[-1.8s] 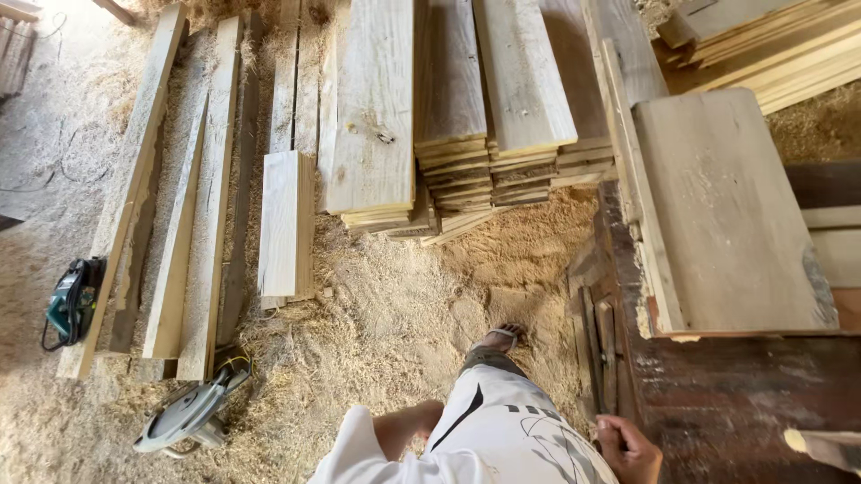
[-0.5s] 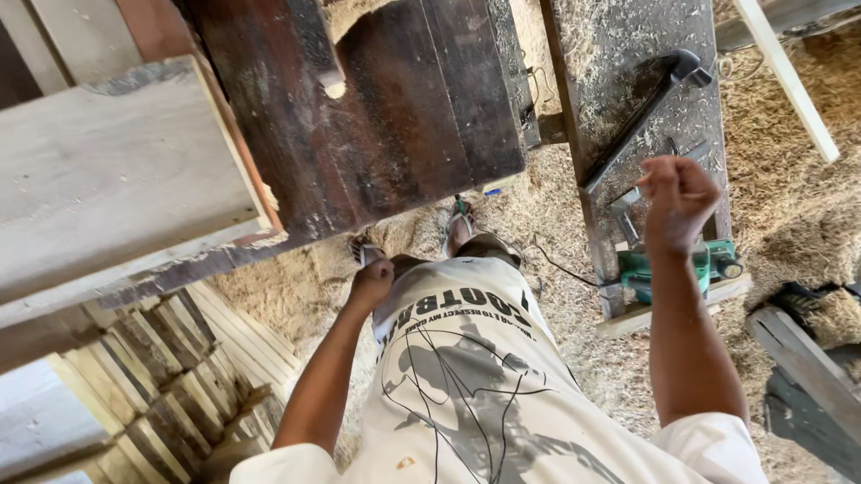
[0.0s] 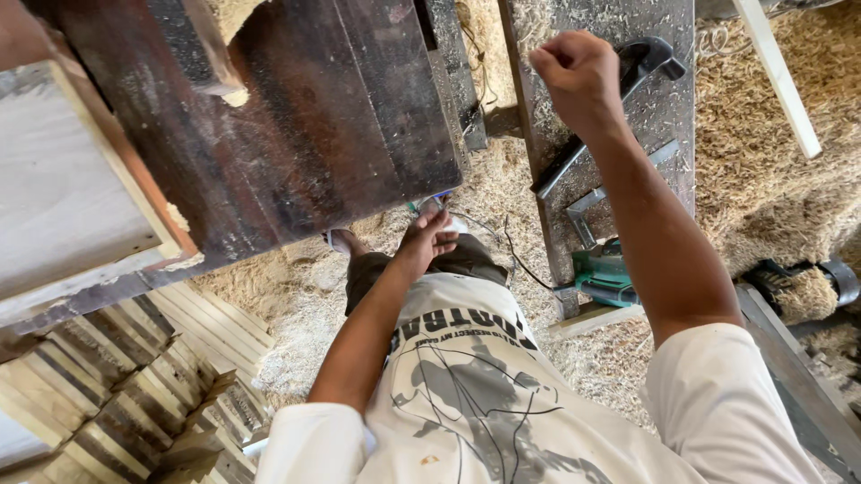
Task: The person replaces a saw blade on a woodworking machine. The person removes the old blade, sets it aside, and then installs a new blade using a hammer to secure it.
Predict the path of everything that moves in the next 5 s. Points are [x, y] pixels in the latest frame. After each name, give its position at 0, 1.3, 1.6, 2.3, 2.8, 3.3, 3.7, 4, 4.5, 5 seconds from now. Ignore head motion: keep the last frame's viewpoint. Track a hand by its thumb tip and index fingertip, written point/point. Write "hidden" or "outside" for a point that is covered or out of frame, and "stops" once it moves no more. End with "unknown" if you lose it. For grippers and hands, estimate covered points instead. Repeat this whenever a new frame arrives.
left hand: [445, 204]/[452, 207] [417, 207]/[424, 211] [323, 295]/[350, 297] [318, 356]/[331, 351] outside outside/[241, 482] outside outside/[186, 474] outside outside
right hand: [530, 43]/[534, 58] [476, 63]/[478, 65] [479, 54]/[482, 50] [349, 279]/[352, 284] outside/[200, 471] [146, 442]/[170, 394] [149, 428]/[183, 373] [279, 361]/[292, 327] [289, 258]/[295, 278] [173, 271]/[176, 232]

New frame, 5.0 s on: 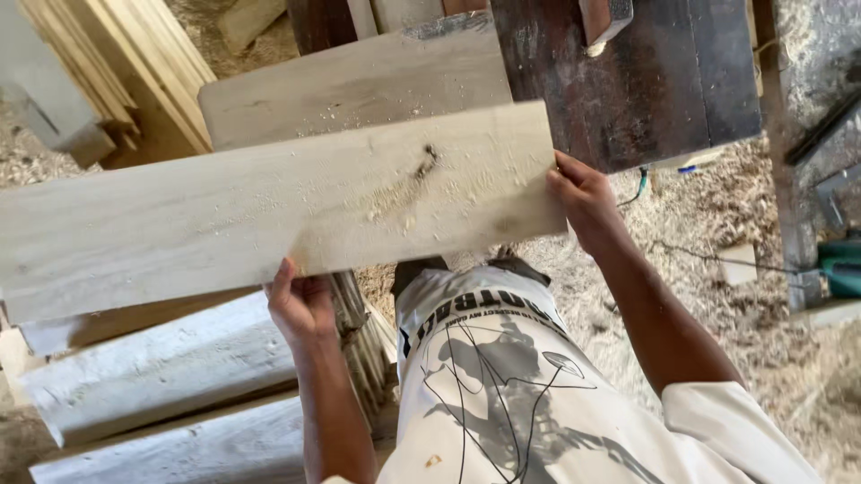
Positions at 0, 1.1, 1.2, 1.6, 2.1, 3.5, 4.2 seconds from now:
wide pale wooden plank with a knot: [282, 208] [295, 132] [297, 129] [296, 119] [303, 130] [320, 153] [315, 155]
left hand: [289, 264]/[275, 247] [283, 184]/[294, 183] [286, 188]/[299, 188] [154, 190]/[146, 186] [77, 216]/[46, 228] [112, 238]/[79, 238] [120, 249]/[80, 233]
right hand: [550, 175]/[544, 148] [510, 100]/[512, 86] [509, 100]/[512, 86] [516, 110]/[513, 100] [513, 118]/[509, 108] [534, 141]/[528, 131] [532, 137]/[528, 129]

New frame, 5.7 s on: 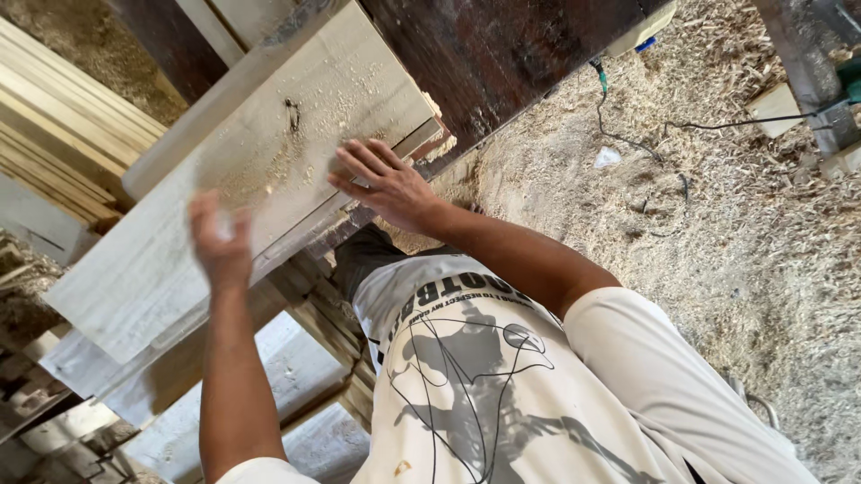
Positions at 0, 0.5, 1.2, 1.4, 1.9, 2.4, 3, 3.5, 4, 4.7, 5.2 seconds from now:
wide pale wooden plank with a knot: [256, 188] [255, 184] [257, 183] [261, 186] [264, 178] [262, 176] [247, 195] [221, 179] [236, 181] [259, 187] [269, 188]
left hand: [246, 219]/[212, 199] [112, 322]/[103, 349] [130, 322]/[110, 346] [138, 325]/[116, 347] [140, 324]/[117, 337] [137, 327]/[114, 344] [77, 374]/[72, 382] outside [3, 302]/[9, 330] [68, 284]/[71, 305] [109, 314]/[110, 339]
right hand: [371, 198]/[326, 177] [362, 206]/[326, 177] [366, 205]/[330, 177] [364, 208]/[330, 177] [364, 208]/[333, 174] [369, 191]/[347, 159] [478, 83]/[462, 76] [417, 55]/[402, 0] [431, 48]/[417, 25] [431, 75]/[420, 55] [442, 96]/[436, 73]

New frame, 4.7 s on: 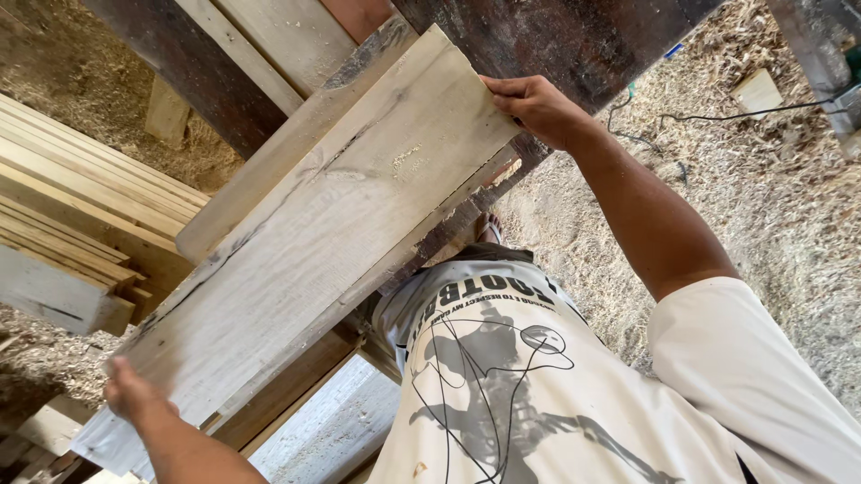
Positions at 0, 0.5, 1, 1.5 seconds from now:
left hand: [115, 358]/[114, 379] [156, 383]/[155, 408] [157, 389]/[153, 414] [168, 379]/[125, 397]
right hand: [492, 98]/[476, 79] [502, 117]/[490, 95] [498, 125]/[488, 99] [489, 128]/[481, 104]

